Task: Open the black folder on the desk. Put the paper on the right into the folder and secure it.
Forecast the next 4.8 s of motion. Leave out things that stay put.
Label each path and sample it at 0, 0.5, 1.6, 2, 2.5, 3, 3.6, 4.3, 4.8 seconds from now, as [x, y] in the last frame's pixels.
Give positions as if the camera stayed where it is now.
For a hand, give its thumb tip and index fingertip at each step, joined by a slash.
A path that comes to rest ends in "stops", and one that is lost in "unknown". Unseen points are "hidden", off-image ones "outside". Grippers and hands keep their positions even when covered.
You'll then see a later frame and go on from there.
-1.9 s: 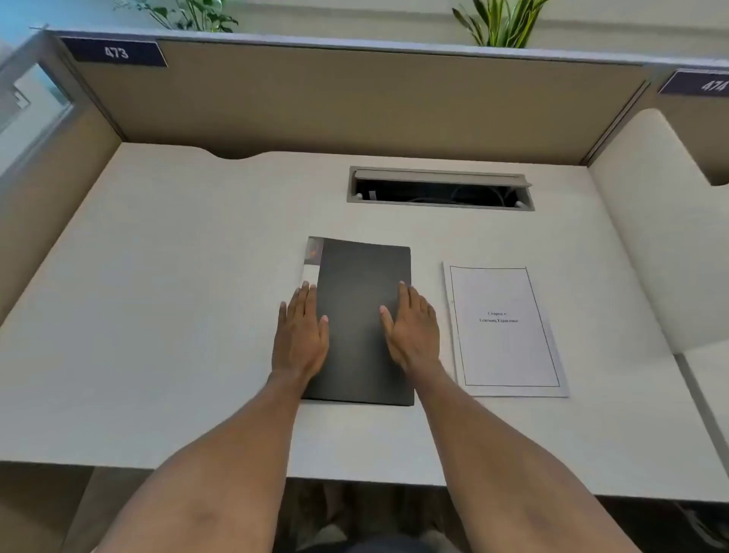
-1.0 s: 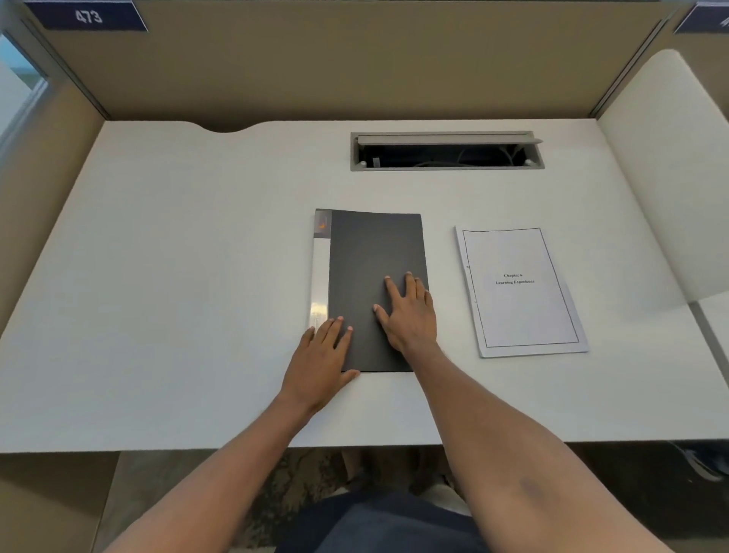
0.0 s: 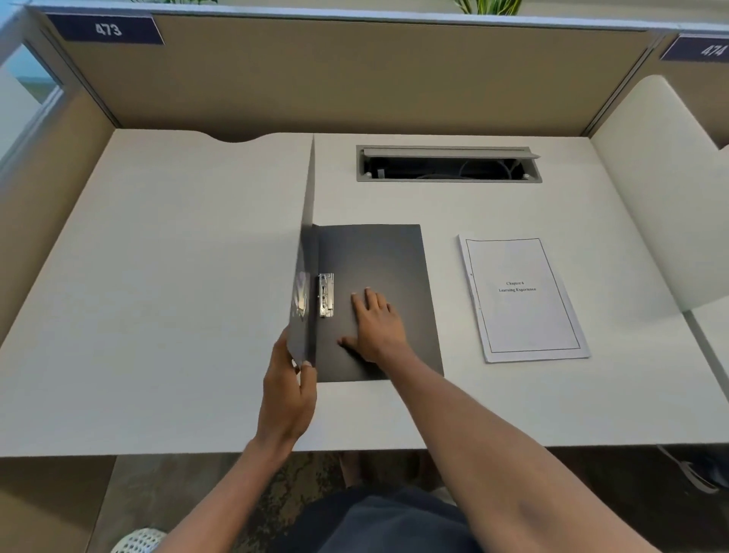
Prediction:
black clip folder: [359, 299] [326, 296] [316, 298] stops
left hand: [306, 360]/[300, 327] [240, 323]/[222, 278] [258, 336]/[264, 300] [334, 321]/[304, 279] [334, 320]/[312, 277] [331, 320]/[312, 276] [335, 320]/[312, 277] [342, 323]/[311, 278] [342, 322]/[311, 276]
right hand: [339, 336]/[358, 291] [339, 338]/[357, 292] [340, 336]/[359, 292] [340, 336]/[359, 292] [327, 310]/[348, 275] [322, 306]/[347, 284] [324, 307]/[348, 279] [325, 273]/[329, 274] [336, 254]/[327, 257]

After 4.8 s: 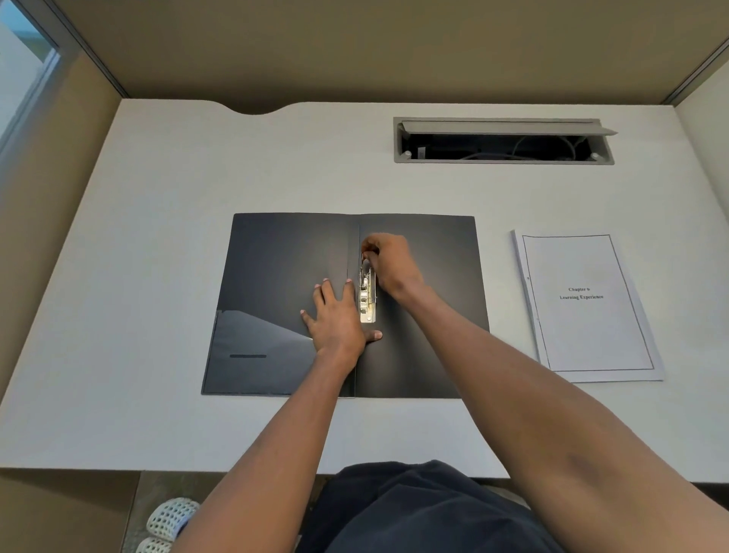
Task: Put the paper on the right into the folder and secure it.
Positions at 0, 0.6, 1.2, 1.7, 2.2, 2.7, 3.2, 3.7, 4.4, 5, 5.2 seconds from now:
white printed paper stack: [584, 302] [584, 302] [584, 302] [584, 302] [584, 302] [585, 303] [586, 305] [582, 306] [550, 297] [471, 301] [453, 300]
left hand: [383, 332]/[347, 278] [382, 331]/[347, 279] [380, 330]/[348, 275] [509, 297]/[476, 272] [562, 301]/[526, 279] [567, 301]/[527, 280] [548, 291]/[552, 286] [538, 296]/[538, 287] [495, 287]/[495, 278] [376, 282]/[369, 253] [355, 299]/[342, 253]
right hand: [376, 255]/[366, 258] [372, 254]/[365, 252] [417, 276]/[432, 239] [552, 275]/[578, 247] [624, 290]/[649, 270] [617, 303]/[642, 285] [613, 309]/[650, 282] [618, 309]/[645, 291] [611, 296]/[628, 310] [524, 301]/[516, 299] [504, 301]/[497, 299]

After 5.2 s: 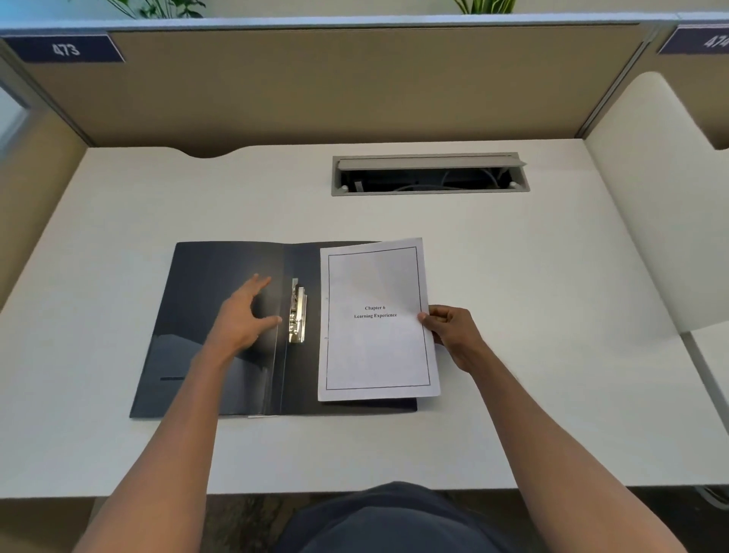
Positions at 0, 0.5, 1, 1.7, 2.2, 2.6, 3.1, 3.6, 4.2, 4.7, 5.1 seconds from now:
white printed paper stack: [376, 319] [355, 321] [350, 323] stops
left hand: [278, 321]/[268, 278] [288, 360]/[278, 297] [288, 360]/[280, 299] [288, 359]/[280, 298] [289, 357]/[280, 294] [274, 310]/[275, 279] [326, 257]/[340, 252] [327, 257]/[338, 249] [328, 254]/[334, 247] [303, 247]/[306, 250] [300, 254]/[303, 251]
right hand: [419, 317]/[414, 316] [395, 320]/[392, 320] [390, 320]/[389, 326] [384, 307]/[397, 314] [397, 325]/[402, 330] [395, 330]/[402, 321] [351, 415]/[343, 411] [349, 417]/[345, 411] [348, 407]/[339, 406] [397, 321]/[398, 312] [387, 325]/[398, 307]

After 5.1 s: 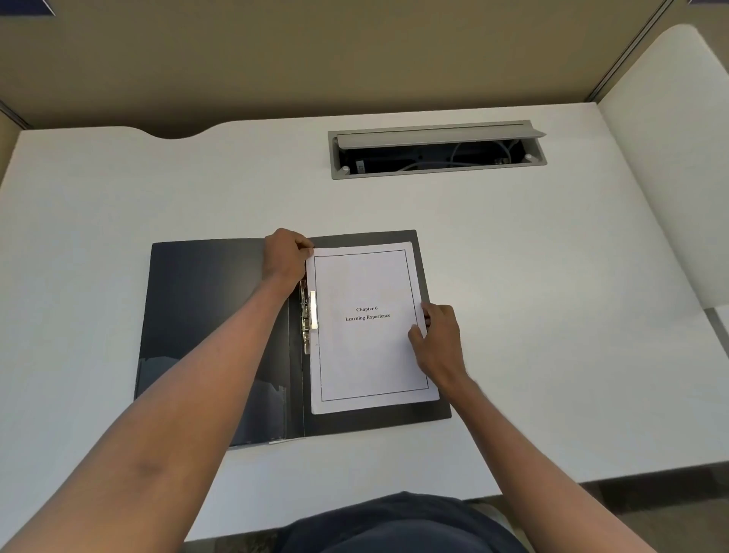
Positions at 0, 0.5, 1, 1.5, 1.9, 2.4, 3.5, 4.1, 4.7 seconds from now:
left hand: [307, 252]/[310, 248] [308, 254]/[310, 251] [304, 277]/[294, 289] [294, 303]/[291, 307] [302, 342]/[296, 341] [308, 347]/[292, 354] [308, 348]/[294, 355] [305, 350]/[294, 355] [215, 320]/[206, 307]
right hand: [416, 327]/[424, 305] [409, 341]/[415, 304] [408, 339]/[414, 304] [408, 339]/[414, 306] [408, 338]/[413, 308] [407, 338]/[413, 310] [406, 340]/[414, 307] [404, 342]/[415, 309] [335, 355]/[350, 313]

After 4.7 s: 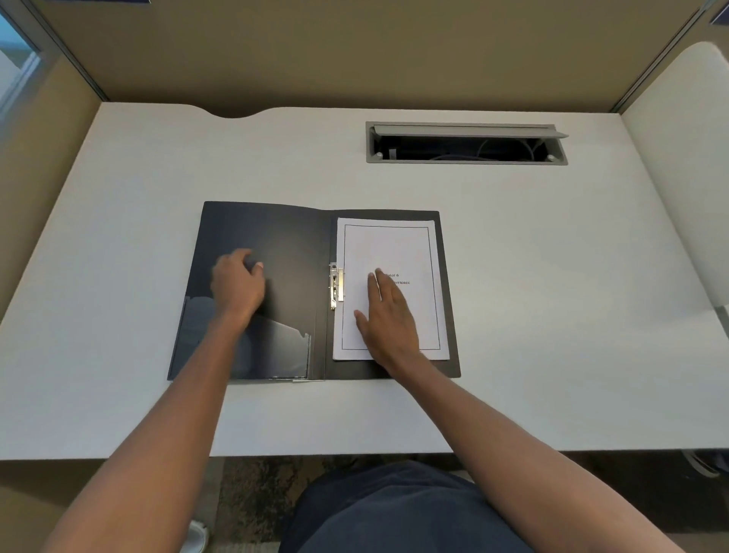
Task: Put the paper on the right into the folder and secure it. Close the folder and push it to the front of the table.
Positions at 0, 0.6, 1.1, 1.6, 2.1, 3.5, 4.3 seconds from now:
black clip folder: [319, 291] [319, 290] [321, 290] [369, 299] [398, 288] [391, 298] [394, 297]
left hand: [257, 267]/[249, 257] [211, 269]/[196, 276] [201, 200]/[202, 226] [310, 200]/[331, 207] [391, 303]/[397, 249] [352, 292]/[325, 266] [337, 291]/[335, 279]
right hand: [359, 308]/[375, 274] [351, 322]/[365, 290] [337, 309]/[354, 276] [311, 225]/[321, 187] [432, 254]/[449, 224] [410, 311]/[427, 280] [430, 298]/[453, 273]

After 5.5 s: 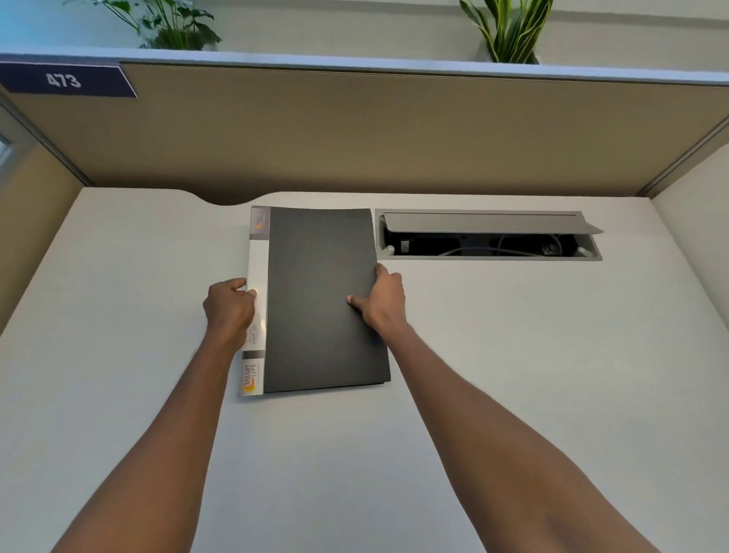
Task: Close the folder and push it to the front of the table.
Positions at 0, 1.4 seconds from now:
black clip folder: [317, 296] [316, 275]
left hand: [250, 289]/[242, 279] [293, 332]/[277, 306]
right hand: [347, 297]/[371, 276] [351, 333]/[375, 304]

